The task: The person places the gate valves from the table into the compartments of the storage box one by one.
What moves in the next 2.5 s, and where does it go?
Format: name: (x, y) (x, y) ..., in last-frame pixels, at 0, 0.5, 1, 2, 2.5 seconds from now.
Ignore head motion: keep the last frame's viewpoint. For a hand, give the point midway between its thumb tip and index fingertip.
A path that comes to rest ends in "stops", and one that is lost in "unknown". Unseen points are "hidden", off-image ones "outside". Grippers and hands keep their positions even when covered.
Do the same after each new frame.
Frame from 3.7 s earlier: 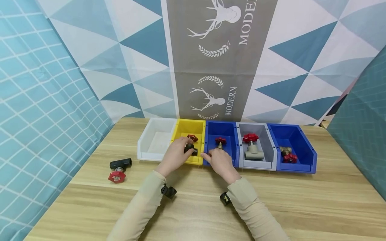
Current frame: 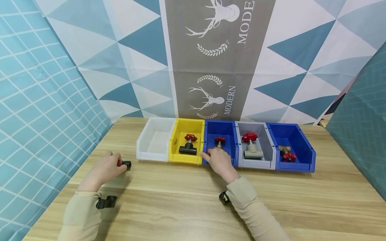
black gate valve with red handwheel: (123, 164) (123, 155) (139, 150) (160, 138) hidden
left hand: (116, 169) (117, 159) (133, 154) (154, 143) unknown

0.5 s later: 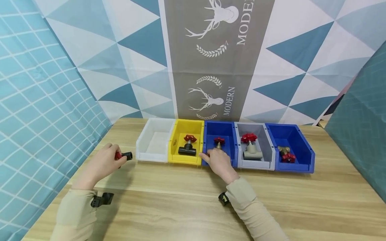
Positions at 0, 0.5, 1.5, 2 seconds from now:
black gate valve with red handwheel: (122, 156) (138, 151) (159, 138) hidden
left hand: (117, 160) (132, 155) (154, 143) unknown

